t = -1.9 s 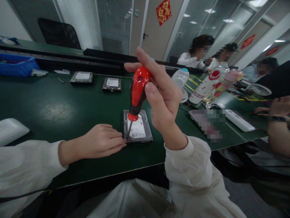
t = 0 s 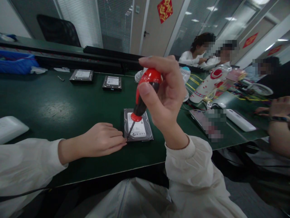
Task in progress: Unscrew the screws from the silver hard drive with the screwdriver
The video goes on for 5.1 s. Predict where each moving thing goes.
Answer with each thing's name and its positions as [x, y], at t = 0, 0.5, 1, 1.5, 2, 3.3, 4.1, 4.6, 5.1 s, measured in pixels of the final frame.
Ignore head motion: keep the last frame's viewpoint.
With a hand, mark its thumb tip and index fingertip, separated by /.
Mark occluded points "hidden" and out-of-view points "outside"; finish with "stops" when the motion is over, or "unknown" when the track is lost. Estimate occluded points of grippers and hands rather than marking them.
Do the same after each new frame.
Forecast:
right hand: [146, 90]/[137, 63] [151, 86]/[132, 57] [147, 88]/[138, 53] [138, 88]/[142, 58] [145, 88]/[132, 62] [153, 85]/[143, 64] [153, 86]/[145, 65] [152, 87]/[146, 66] [152, 86]/[146, 63]

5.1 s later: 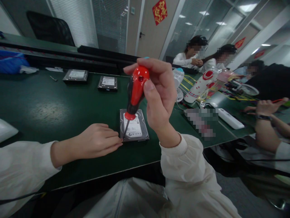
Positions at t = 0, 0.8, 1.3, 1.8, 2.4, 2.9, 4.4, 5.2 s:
right hand: [145, 87]/[139, 65] [148, 83]/[135, 64] [140, 87]/[145, 67] [150, 82]/[131, 59] [137, 87]/[135, 64] [137, 86]/[133, 62] [136, 84]/[141, 62] [135, 90]/[137, 64]

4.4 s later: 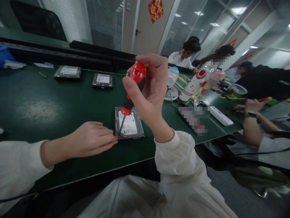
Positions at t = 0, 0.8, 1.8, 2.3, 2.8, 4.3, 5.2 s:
right hand: [129, 80]/[134, 58] [128, 86]/[130, 60] [139, 86]/[129, 54] [140, 84]/[131, 54] [132, 81]/[128, 57] [133, 82]/[129, 62] [139, 88]/[130, 58]

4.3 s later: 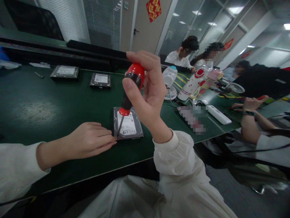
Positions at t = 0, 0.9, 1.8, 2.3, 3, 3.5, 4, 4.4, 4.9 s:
right hand: [131, 82]/[126, 61] [136, 88]/[126, 57] [137, 89]/[126, 56] [130, 87]/[126, 60] [138, 84]/[126, 60] [137, 84]/[128, 54] [134, 80]/[130, 51] [131, 83]/[128, 55] [126, 84]/[125, 57]

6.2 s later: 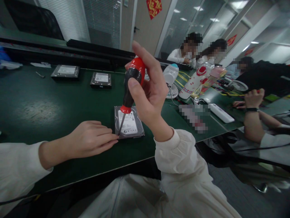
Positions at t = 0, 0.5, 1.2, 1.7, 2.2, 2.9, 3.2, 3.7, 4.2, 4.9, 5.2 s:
red and black screwdriver: [130, 92] [135, 90] [157, 105] [148, 122] [151, 122] stops
right hand: [135, 84]/[131, 48] [146, 74]/[141, 45] [155, 108]/[165, 106] [148, 128]/[148, 125] [149, 103]/[148, 104] [146, 99]/[144, 100] [145, 100]/[143, 100] [143, 100]/[144, 100] [144, 99]/[142, 99] [143, 99]/[142, 101] [141, 100]/[140, 100]

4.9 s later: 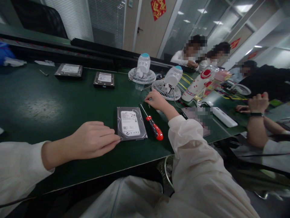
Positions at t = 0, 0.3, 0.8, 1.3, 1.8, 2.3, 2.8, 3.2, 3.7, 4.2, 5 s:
tiny metal screw: hidden hidden hidden [128, 99] [122, 106] [129, 109] [118, 120] [117, 120] [117, 121] stops
left hand: [116, 141]/[118, 140] [116, 141]/[118, 140] [116, 140]/[118, 140] [117, 116]/[115, 122] [118, 108]/[116, 110] [119, 113]/[117, 119] [118, 121]/[118, 124] [117, 122]/[118, 124] [118, 122]/[118, 125] [119, 123]/[118, 125] [119, 120]/[115, 120]
right hand: [146, 101]/[144, 102] [144, 101]/[143, 102] [144, 100]/[143, 101] [130, 97]/[130, 99] [125, 104]/[125, 107] [131, 107]/[131, 110] [119, 117]/[121, 121] [118, 117]/[120, 121] [118, 116]/[120, 120] [118, 117]/[120, 120] [145, 107]/[143, 109]

